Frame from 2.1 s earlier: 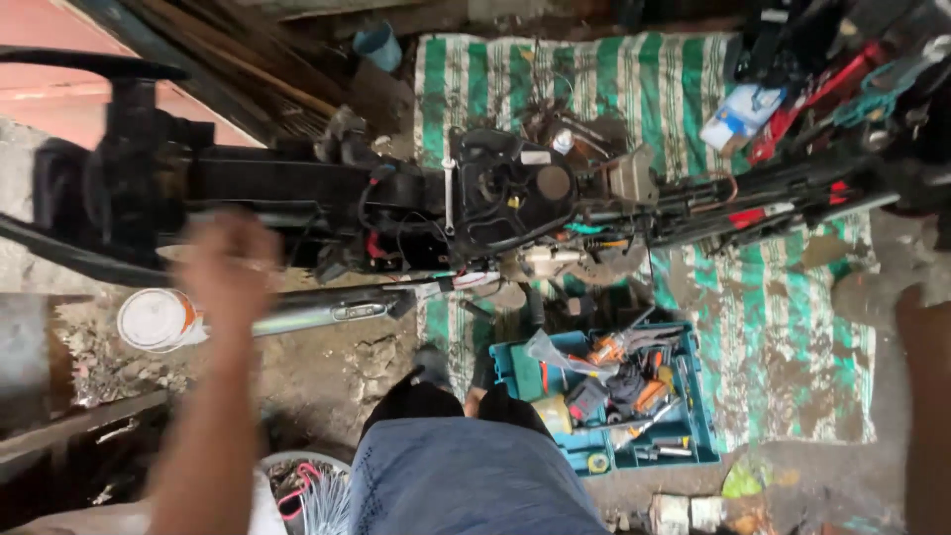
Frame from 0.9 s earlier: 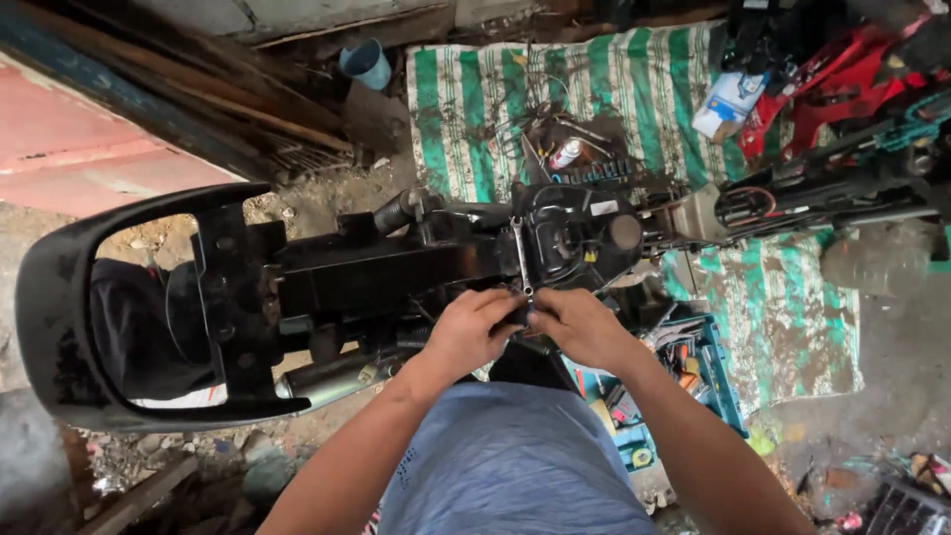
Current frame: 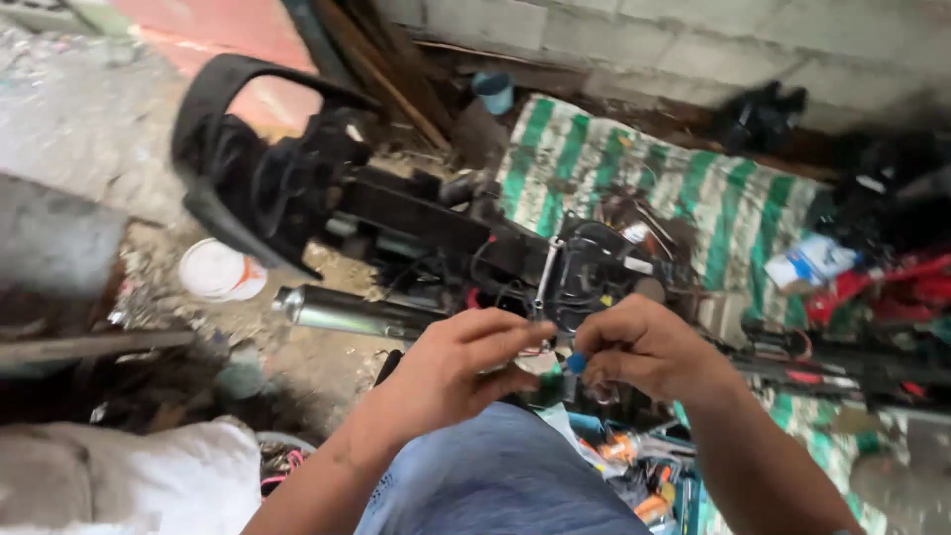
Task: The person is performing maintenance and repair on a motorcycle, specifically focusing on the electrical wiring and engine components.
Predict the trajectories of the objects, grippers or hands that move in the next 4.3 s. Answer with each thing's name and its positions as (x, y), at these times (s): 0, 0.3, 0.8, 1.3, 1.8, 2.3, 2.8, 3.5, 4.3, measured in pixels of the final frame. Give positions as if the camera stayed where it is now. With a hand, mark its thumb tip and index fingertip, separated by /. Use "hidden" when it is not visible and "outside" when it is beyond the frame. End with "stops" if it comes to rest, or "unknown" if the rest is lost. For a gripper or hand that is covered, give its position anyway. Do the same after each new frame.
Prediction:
small black and blue relay: (572, 364) (478, 362) (81, 280) outside outside outside outside (151, 309) (600, 365)
left hand: (537, 380)/(547, 331) (465, 379)/(474, 344) (50, 289)/(29, 268) outside outside outside outside (127, 317)/(135, 297) (540, 274)/(533, 250)
right hand: (580, 368)/(580, 371) (488, 367)/(493, 364) (136, 290)/(117, 261) outside outside outside outside (161, 320)/(155, 306) (600, 368)/(600, 355)

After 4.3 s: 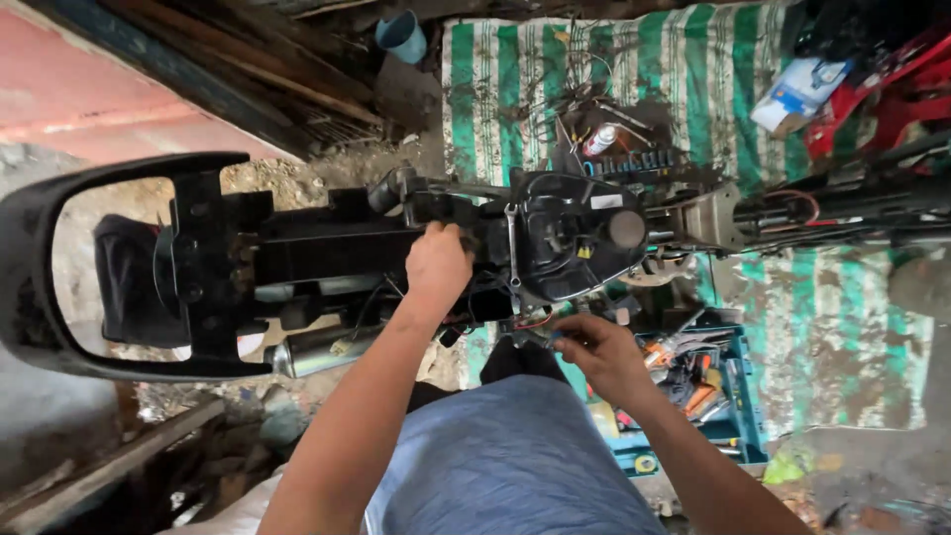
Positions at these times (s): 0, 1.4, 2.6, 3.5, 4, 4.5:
small black and blue relay: (556, 339) (529, 329) (533, 347) (435, 222) (433, 232) (433, 232)
black cable with relay socket: (446, 242) (493, 316) (502, 336) (426, 261) (423, 274) (423, 274)
long red wire in black sleeve: hidden hidden hidden (476, 299) (476, 299) (456, 316)
left hand: (468, 257)/(452, 233) (508, 329)/(514, 307) (522, 354)/(530, 334) (417, 236)/(409, 216) (480, 382)/(469, 368) (470, 338)/(467, 341)
right hand: (555, 343)/(554, 327) (535, 334)/(535, 329) (536, 352)/(532, 336) (588, 355)/(582, 343) (537, 373)/(537, 364) (569, 434)/(578, 422)

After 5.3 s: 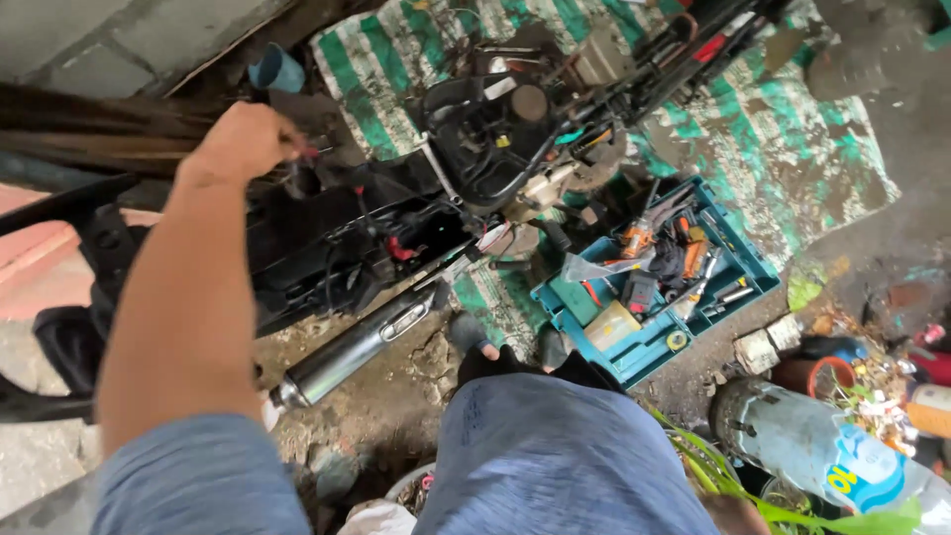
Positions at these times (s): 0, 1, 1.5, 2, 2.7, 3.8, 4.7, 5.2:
long red wire in black sleeve: (383, 208) (416, 203) stops
left hand: (294, 156)/(298, 155) (475, 254)/(477, 259) (632, 270)/(615, 241) (596, 309)/(610, 282) (665, 344)/(673, 292) (639, 313)/(632, 280) (607, 304)/(607, 270) (612, 309)/(608, 272)
right hand: (693, 489)/(700, 478) (690, 379)/(676, 380) (796, 290)/(689, 281) (675, 333)/(659, 285) (658, 323)/(644, 315) (684, 310)/(650, 301) (683, 336)/(651, 323) (686, 331)/(648, 320)

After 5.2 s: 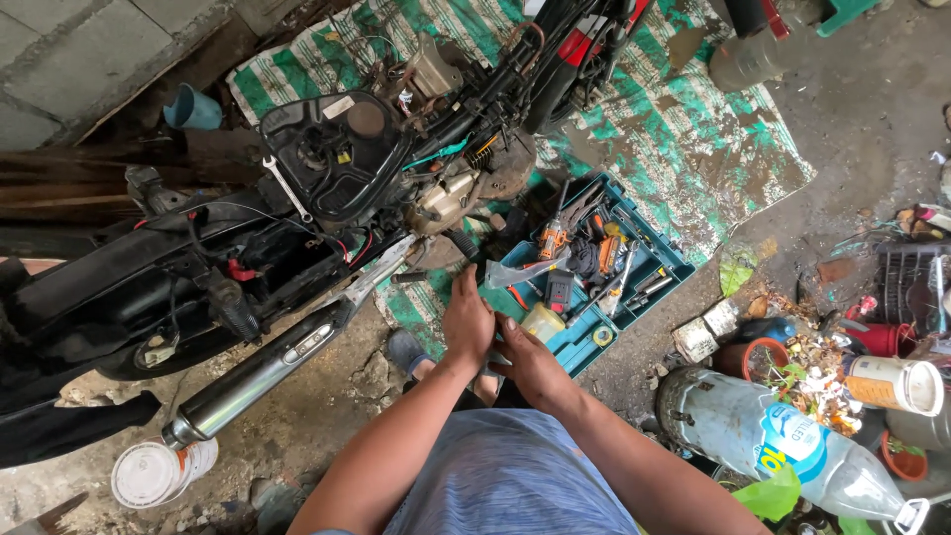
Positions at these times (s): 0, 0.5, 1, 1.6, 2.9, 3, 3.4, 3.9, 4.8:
left hand: (483, 302)/(475, 266) (487, 313)/(478, 268) (488, 322)/(470, 277) (472, 321)/(462, 281) (476, 334)/(469, 298) (477, 337)/(470, 301) (463, 331)/(463, 299) (475, 317)/(460, 304) (449, 309)/(447, 295)
right hand: (502, 313)/(490, 307) (499, 310)/(487, 309) (494, 312)/(481, 314) (487, 324)/(477, 323) (484, 341)/(475, 337) (484, 339)/(474, 336) (478, 334)/(467, 337) (487, 336)/(470, 346) (481, 302)/(453, 324)

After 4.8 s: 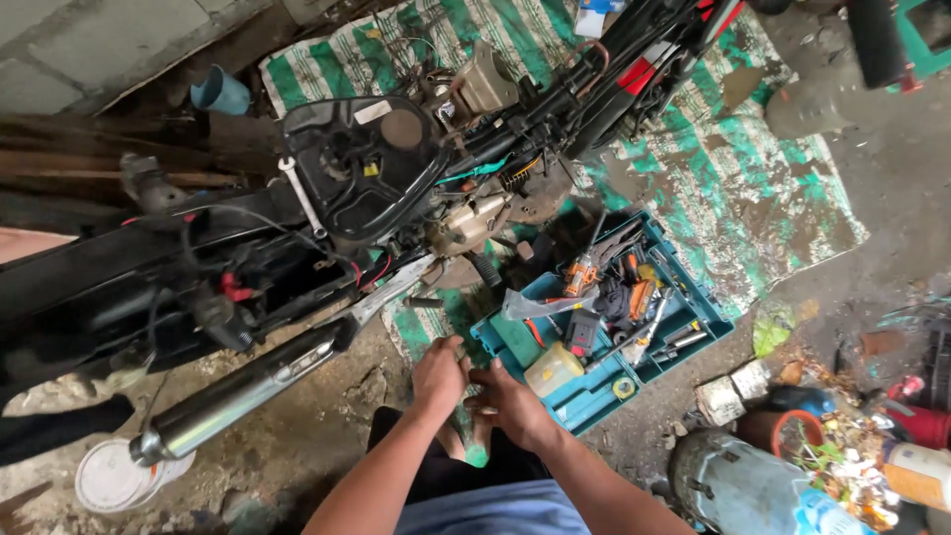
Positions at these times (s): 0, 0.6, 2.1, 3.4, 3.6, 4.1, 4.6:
left hand: (460, 355)/(460, 337) (453, 304)/(446, 284) (424, 262)/(402, 241) (375, 213)/(376, 212) (373, 212)/(377, 211) (386, 228)/(385, 226) (393, 211)/(371, 206)
right hand: (499, 356)/(463, 375) (489, 273)/(484, 275) (462, 283)/(459, 289) stops

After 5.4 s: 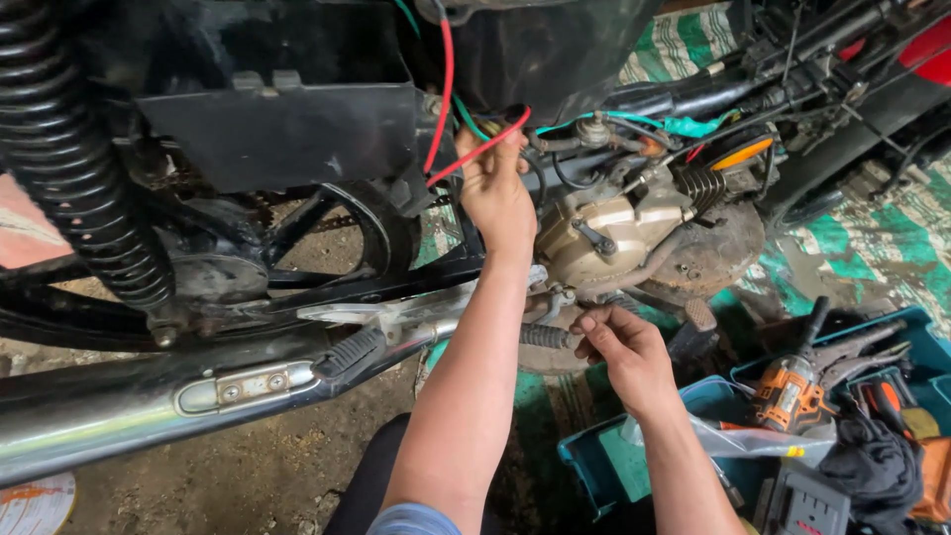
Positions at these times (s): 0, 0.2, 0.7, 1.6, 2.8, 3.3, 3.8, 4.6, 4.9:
left hand: (512, 129)/(487, 116) (510, 142)/(479, 125) (574, 275)/(565, 251) (519, 287)/(517, 262) outside (239, 85)/(264, 46) (295, 42)/outside (531, 266)/(542, 243) (528, 241)/(521, 196)
right hand: (584, 318)/(576, 329) (587, 319)/(580, 328) (574, 320)/(569, 331) (559, 323)/(549, 323) (587, 295)/(566, 308) (596, 299)/(567, 321) (584, 307)/(557, 325) (577, 328)/(564, 328) (560, 357)/(553, 348)

